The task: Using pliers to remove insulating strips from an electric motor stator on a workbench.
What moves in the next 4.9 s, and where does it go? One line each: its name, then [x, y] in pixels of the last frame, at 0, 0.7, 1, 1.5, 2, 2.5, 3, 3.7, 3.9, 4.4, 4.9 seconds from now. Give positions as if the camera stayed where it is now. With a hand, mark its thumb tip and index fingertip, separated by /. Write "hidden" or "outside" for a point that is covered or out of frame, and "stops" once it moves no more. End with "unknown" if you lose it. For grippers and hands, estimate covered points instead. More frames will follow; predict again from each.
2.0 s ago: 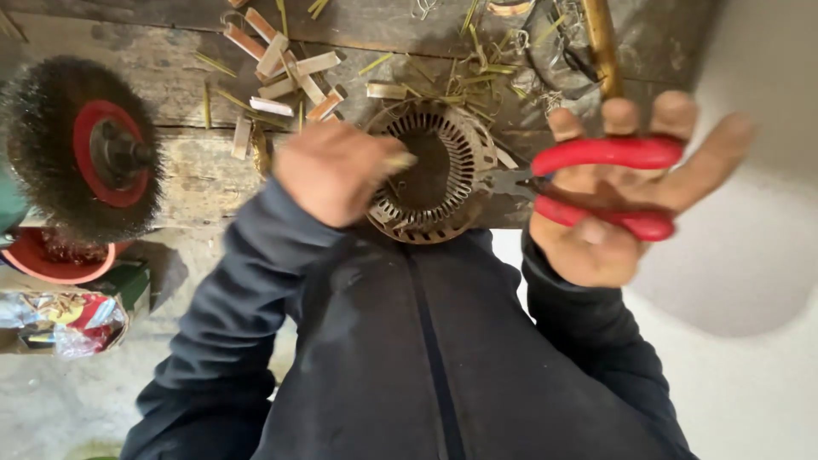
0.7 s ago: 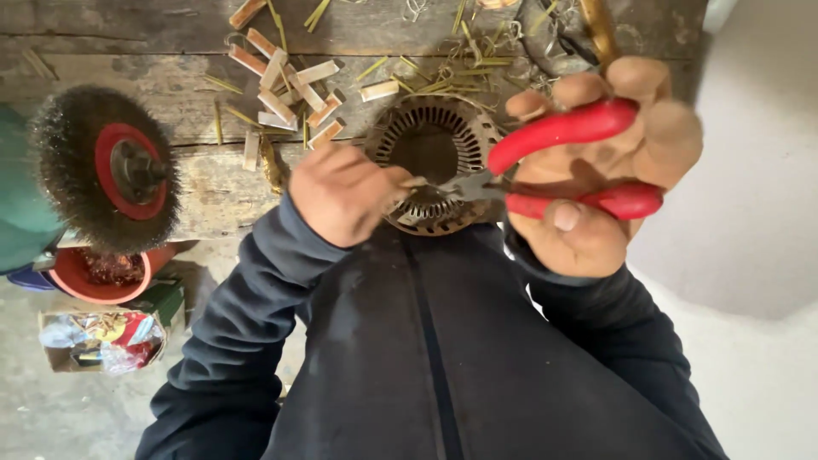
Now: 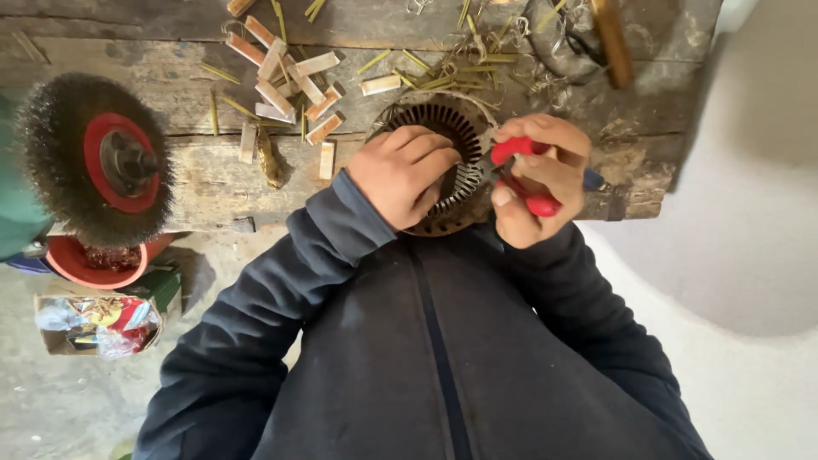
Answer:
red-handled pliers: [514, 174] [595, 186] [556, 173] [514, 186] [576, 194] [506, 196] [541, 179] [599, 180] [564, 182] [531, 174] [526, 186]
round slotted motor stator: [432, 164] [426, 163] [426, 163] [427, 167] [430, 169] [426, 170] [439, 166] [448, 173] stops
folded insulating strip: hidden [463, 186] [356, 162] [298, 116] stops
folded insulating strip: hidden hidden hidden hidden [431, 185] [243, 105] stops
folded insulating strip: hidden hidden hidden hidden hidden hidden hidden [455, 200] [436, 197] [368, 98] [368, 98]
left hand: [435, 184]/[457, 154] [456, 197]/[481, 160] [352, 155]/[364, 127] [407, 181]/[444, 151] [421, 179]/[426, 165] [398, 241]/[411, 181] [434, 230]/[414, 208] [450, 248]/[434, 200] [437, 209]/[436, 194] [431, 187]/[441, 159] [448, 189]/[452, 173]
right hand: [500, 186]/[526, 161] [618, 192]/[734, 168] [561, 179]/[607, 165] [512, 190]/[540, 174] [591, 207]/[702, 202] [501, 214]/[534, 203] [508, 176]/[541, 144] [620, 181]/[659, 127] [574, 198]/[610, 157] [516, 193]/[559, 112] [505, 204]/[531, 137]

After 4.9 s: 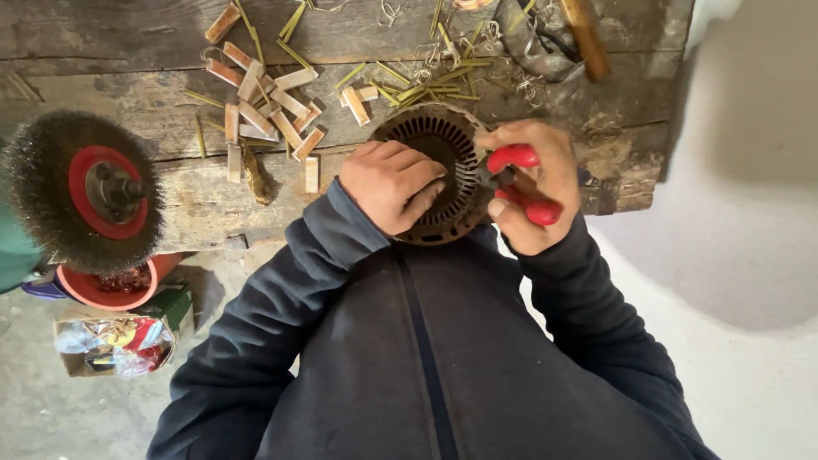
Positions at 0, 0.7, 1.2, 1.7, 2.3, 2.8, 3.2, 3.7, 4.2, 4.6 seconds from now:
red-handled pliers: [511, 181] [522, 181] [539, 182] [523, 189] [521, 188] [512, 196] [533, 194] [525, 204] [584, 201] [527, 186]
folded insulating strip: hidden [459, 176] [378, 154] [293, 130] stops
folded insulating strip: hidden hidden hidden [466, 186] [375, 139] [294, 97] stops
folded insulating strip: hidden hidden hidden hidden hidden hidden hidden hidden [448, 214] [399, 185]
left hand: [436, 190]/[438, 173] [437, 190]/[443, 161] [336, 156]/[328, 113] [439, 204]/[457, 154] [362, 165]/[301, 91] [442, 210]/[458, 149] [476, 258]/[486, 162] [464, 242]/[486, 155] [466, 227]/[468, 206] [365, 166]/[350, 113]
right hand: [492, 201]/[511, 131] [518, 187]/[568, 145] [529, 200]/[582, 150] [508, 188]/[552, 176] [514, 201]/[554, 167] [501, 192]/[530, 190] [497, 191]/[521, 161] [497, 198]/[528, 179] [626, 224]/[686, 169] [519, 206]/[610, 105]

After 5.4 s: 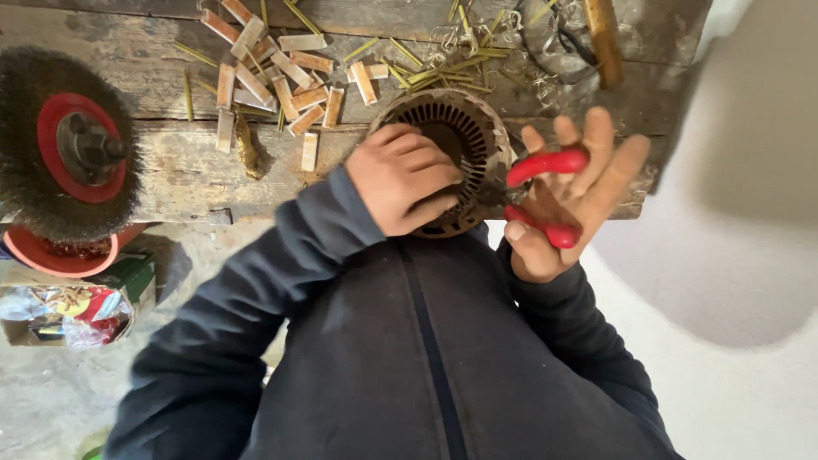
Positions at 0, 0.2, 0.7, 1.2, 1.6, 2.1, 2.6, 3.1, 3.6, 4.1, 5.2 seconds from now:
red-handled pliers: [530, 194] [533, 197] [526, 206] [512, 200] [523, 181] [525, 184] [537, 173] [531, 175] [665, 218] [533, 181] [581, 222]
round slotted motor stator: [438, 164] [437, 164] [437, 169] [426, 173] [423, 169] [432, 170] [430, 169] [422, 175] [420, 167] [423, 174] [423, 174]
folded insulating strip: hidden hidden hidden hidden hidden hidden hidden hidden [483, 196] hidden [295, 91]
left hand: [449, 198]/[452, 171] [398, 230]/[413, 171] [388, 228]/[392, 188] [386, 214]/[389, 197] [390, 211]/[387, 197] [401, 213]/[399, 202] [446, 224]/[454, 169] [479, 224]/[476, 154] [476, 226]/[483, 146] [354, 126]/[349, 75] [447, 206]/[451, 192]
right hand: [509, 227]/[641, 141] [515, 223]/[630, 142] [504, 229]/[616, 144] [491, 236]/[573, 144] [502, 210]/[596, 118] [502, 216]/[585, 125] [500, 174]/[529, 148] [488, 178]/[507, 157] [694, 234]/[742, 192] [510, 206]/[630, 108] [577, 248]/[773, 166]

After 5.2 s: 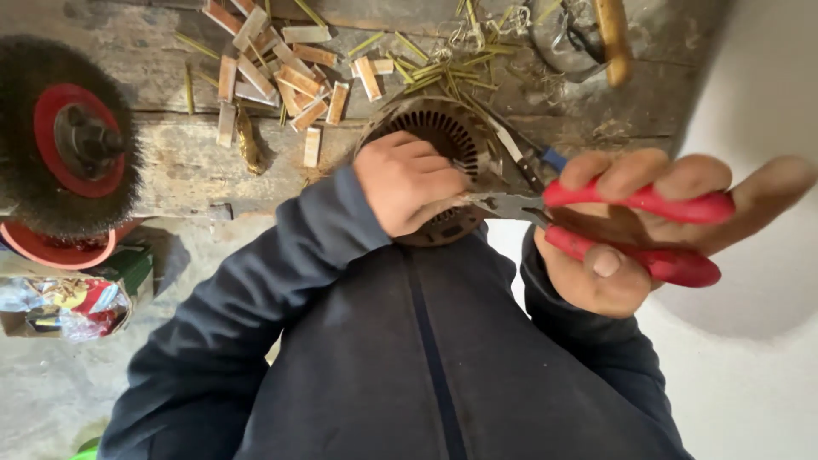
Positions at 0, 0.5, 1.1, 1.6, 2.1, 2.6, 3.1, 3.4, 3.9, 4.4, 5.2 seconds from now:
red-handled pliers: [594, 222] [526, 197] [580, 221] [518, 216] [619, 221] [545, 192] [543, 200] [556, 203] [647, 284] [620, 189] [547, 210]
round slotted motor stator: [428, 170] [428, 170] [428, 170] [431, 171] [456, 160] [445, 164] [441, 167] [440, 167] [435, 161] [448, 161] [444, 167]
folded insulating strip: [454, 199] [243, 71] stops
folded insulating strip: hidden hidden [435, 191] [292, 75] stops
folded insulating strip: hidden hidden hidden hidden [453, 191] [383, 142] [322, 100] stops
folded insulating strip: hidden hidden hidden hidden hidden hidden hidden hidden [526, 191] [423, 175] [353, 123]
left hand: [453, 203]/[457, 188] [361, 136]/[387, 105] [422, 188]/[429, 172] [371, 220]/[394, 184] [443, 230]/[438, 157] [384, 151]/[375, 110] [463, 209]/[495, 147] [463, 259]/[514, 158] [468, 244]/[519, 150] [420, 168]/[440, 169] [425, 245]/[398, 199]
right hand: [589, 249]/[796, 169] [511, 214]/[590, 156] [583, 256]/[712, 164] [502, 226]/[574, 216] [604, 257]/[739, 221] [528, 208]/[596, 150] [533, 197]/[577, 197] [527, 202]/[561, 175] [623, 279]/[706, 274] [668, 201]/[795, 102] [542, 214]/[582, 189]

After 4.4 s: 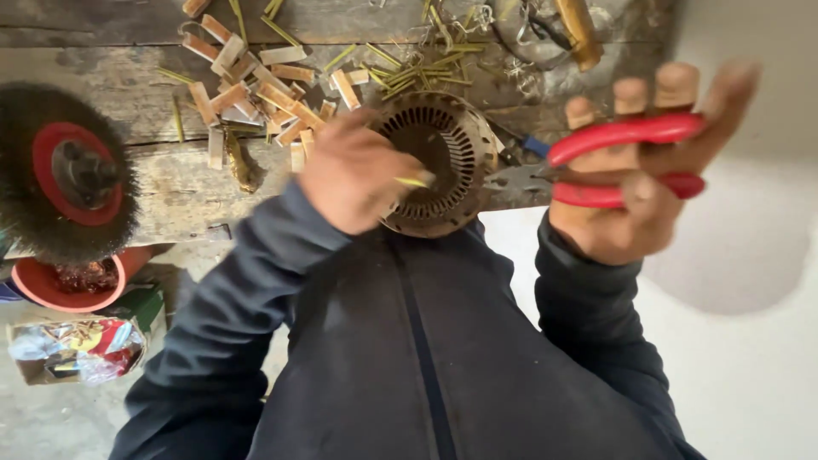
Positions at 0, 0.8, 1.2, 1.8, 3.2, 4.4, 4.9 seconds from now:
red-handled pliers: [591, 170] [528, 200] [526, 184] [518, 207] [510, 182] [523, 201] [673, 291]
round slotted motor stator: [428, 164] [427, 170] [418, 169] [413, 180] [417, 177] [414, 175] [412, 171]
folded insulating strip: [410, 181] [336, 140] stops
left hand: [402, 174]/[421, 173] [418, 248]/[387, 207] [435, 239]/[392, 210] [428, 247]/[391, 219] [385, 138]/[390, 121] [463, 237]/[486, 139] [464, 242]/[491, 142]
right hand: [636, 176]/[746, 65] [523, 204]/[559, 176] [499, 175]/[534, 162] [488, 203]/[526, 190] [492, 216]/[544, 118] [490, 195]/[521, 178] [653, 307]/[730, 288]

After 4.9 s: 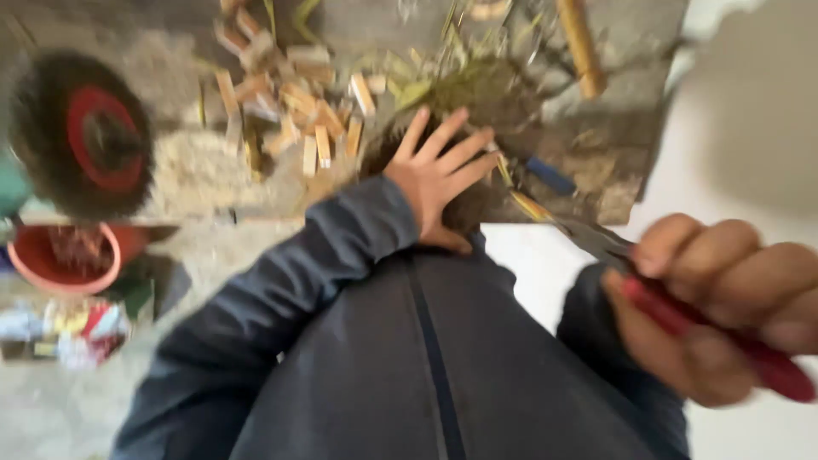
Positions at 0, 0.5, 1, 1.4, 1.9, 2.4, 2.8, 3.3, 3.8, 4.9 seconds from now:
red-handled pliers: [671, 300] [591, 195] [509, 209] [517, 224] [623, 246] [527, 190] [530, 207] [511, 232] [526, 223] [564, 207]
round slotted motor stator: [426, 176] [426, 178] [428, 184] [427, 184] [423, 188] [439, 180] [439, 180] [438, 186] [438, 191] [451, 183]
folded insulating strip: [529, 206] [407, 182] [367, 103] stops
folded insulating strip: hidden hidden hidden hidden [494, 209] [426, 216] [381, 171] [328, 120] stops
left hand: [468, 250]/[504, 156] [412, 185]/[415, 173] [451, 194]/[457, 171] [454, 225]/[475, 158] [452, 246]/[471, 150] [438, 231]/[443, 198] [416, 199]/[413, 136] [387, 220]/[398, 202] [402, 222]/[396, 215] [463, 225]/[458, 182]
right hand: [651, 315]/[724, 300] [611, 228]/[722, 112] [497, 245]/[553, 168] [499, 225]/[538, 204] [645, 275]/[744, 258] [538, 196]/[556, 103] [506, 229]/[598, 152] [482, 237]/[521, 198] [502, 223]/[543, 194] [577, 204]/[639, 187]

